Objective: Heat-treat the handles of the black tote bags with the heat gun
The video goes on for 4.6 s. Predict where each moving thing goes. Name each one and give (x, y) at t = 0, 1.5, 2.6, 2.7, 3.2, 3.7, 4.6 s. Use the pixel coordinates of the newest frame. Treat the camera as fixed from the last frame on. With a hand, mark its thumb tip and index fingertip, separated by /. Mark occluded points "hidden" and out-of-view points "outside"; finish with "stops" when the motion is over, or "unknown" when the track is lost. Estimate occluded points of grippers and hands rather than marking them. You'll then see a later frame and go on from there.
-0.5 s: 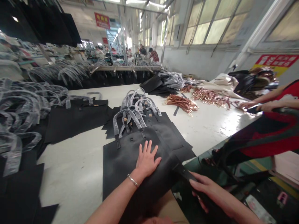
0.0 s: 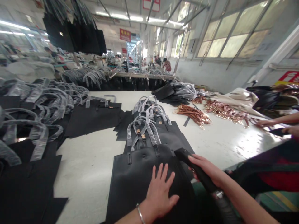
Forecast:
black handheld heat gun: (199, 172) (195, 162) (159, 166) (156, 164) (157, 158) (148, 167) (125, 163)
black tote bag with wrapped handles: (149, 190) (140, 180) stops
left hand: (178, 198)/(175, 172) (179, 198)/(175, 172) (182, 194)/(174, 173) (180, 194)/(175, 174) (141, 164)/(130, 152) (133, 169)/(130, 165) (135, 178)/(135, 177)
right hand: (188, 157)/(187, 159) (180, 148)/(182, 155) (148, 157)/(149, 160) (146, 154)/(148, 158) (146, 148)/(148, 145) (134, 158)/(135, 158) (111, 158)/(115, 159)

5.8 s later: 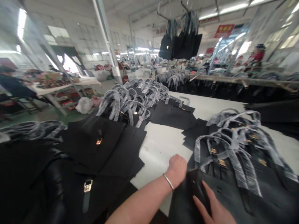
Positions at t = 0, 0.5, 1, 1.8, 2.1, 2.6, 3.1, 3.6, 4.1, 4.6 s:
black handheld heat gun: (199, 194) (197, 192) (207, 196) (209, 197) (213, 196) (213, 203) (219, 205) (222, 207) (221, 205) (216, 204)
right hand: (198, 197)/(201, 183) (196, 195)/(201, 182) (206, 196)/(205, 182) (203, 181)/(200, 171) (204, 180)/(201, 172) (204, 181)/(201, 172) (214, 193)/(207, 179) (217, 198)/(210, 183) (216, 198)/(211, 184) (211, 192)/(204, 179)

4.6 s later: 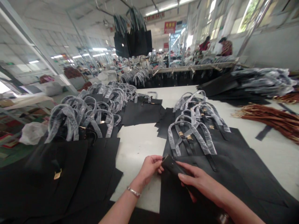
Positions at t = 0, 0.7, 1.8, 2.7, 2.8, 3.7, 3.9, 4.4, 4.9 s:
black handheld heat gun: (185, 179) (187, 178) (198, 178) (218, 202) (221, 206) (216, 195) (220, 191) (213, 183) (210, 184)
left hand: (165, 161)/(165, 161) (164, 162)/(164, 159) (180, 138)/(188, 136) (187, 174)/(187, 173) (189, 176)/(189, 174) (188, 175)/(189, 174) (192, 178)/(190, 175) (198, 180)/(196, 176) (197, 178)/(196, 183)
right hand: (178, 171)/(174, 161) (177, 166)/(175, 159) (200, 189)/(198, 167) (214, 207)/(205, 186) (214, 206)/(205, 193) (208, 192)/(203, 175) (210, 189)/(209, 180) (202, 184)/(204, 173) (203, 186)/(202, 174)

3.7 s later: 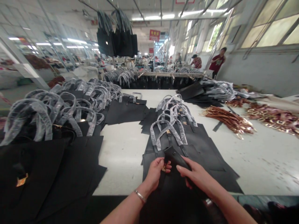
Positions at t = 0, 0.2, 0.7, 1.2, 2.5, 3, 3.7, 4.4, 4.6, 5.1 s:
black handheld heat gun: (184, 169) (187, 166) (183, 163) (181, 164) (192, 176) (190, 179) (200, 175) (203, 194) (193, 184) (182, 170)
black tote bag with wrapped handles: (172, 185) (172, 185) (172, 185) (172, 185) (172, 185) (172, 185) (172, 185) (172, 194) (172, 193) (168, 190)
left hand: (165, 159)/(167, 160) (168, 160)/(167, 160) (173, 162)/(172, 160) (172, 160)/(172, 164) (172, 166)/(175, 164) (171, 166)/(175, 168) (159, 161)/(161, 159) (158, 160)/(152, 155) stops
right hand: (178, 167)/(177, 158) (180, 166)/(181, 161) (176, 165)/(178, 157) (176, 166)/(176, 158) (189, 183)/(187, 183) (184, 183)/(181, 177) (195, 179)/(194, 170) (197, 195)/(195, 176) (181, 175)/(178, 169) (172, 162)/(172, 157)

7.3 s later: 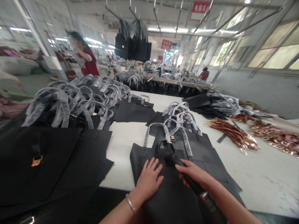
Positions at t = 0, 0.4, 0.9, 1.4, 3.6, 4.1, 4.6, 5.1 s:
black handheld heat gun: (187, 176) (184, 172) (178, 173) (174, 168) (184, 176) (175, 174) (175, 173) (180, 169)
black tote bag with wrapped handles: (164, 188) (162, 187) (162, 187) (162, 187) (147, 186) (140, 187) (146, 196) (146, 196)
left hand: (162, 177)/(164, 165) (164, 179)/(165, 167) (166, 185)/(167, 184) (163, 182)/(166, 184) (150, 148)/(152, 149) (141, 147)/(142, 140) (157, 157)/(159, 154) (154, 158)/(160, 155)
right hand: (177, 166)/(175, 166) (177, 165)/(176, 162) (165, 168)/(164, 165) (160, 161)/(162, 162) (180, 178)/(181, 163) (174, 181)/(173, 162) (171, 171)/(169, 156) (174, 166)/(175, 154)

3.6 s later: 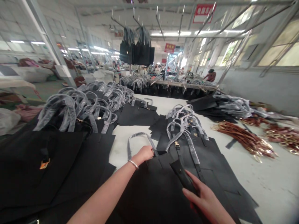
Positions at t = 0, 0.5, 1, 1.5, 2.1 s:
black handheld heat gun: (188, 185) (178, 183) (178, 182) (184, 177) (182, 192)
black tote bag with wrapped handles: (149, 194) (141, 195) (147, 206) (148, 206) (147, 212)
left hand: (152, 153)/(154, 154) (142, 153)/(144, 145) (159, 163)/(161, 160) (157, 164)/(163, 161) (161, 174)/(163, 161)
right hand: (184, 188)/(185, 171) (177, 191)/(176, 170) (173, 180)/(172, 163) (177, 174)/(178, 160) (175, 190)/(174, 173)

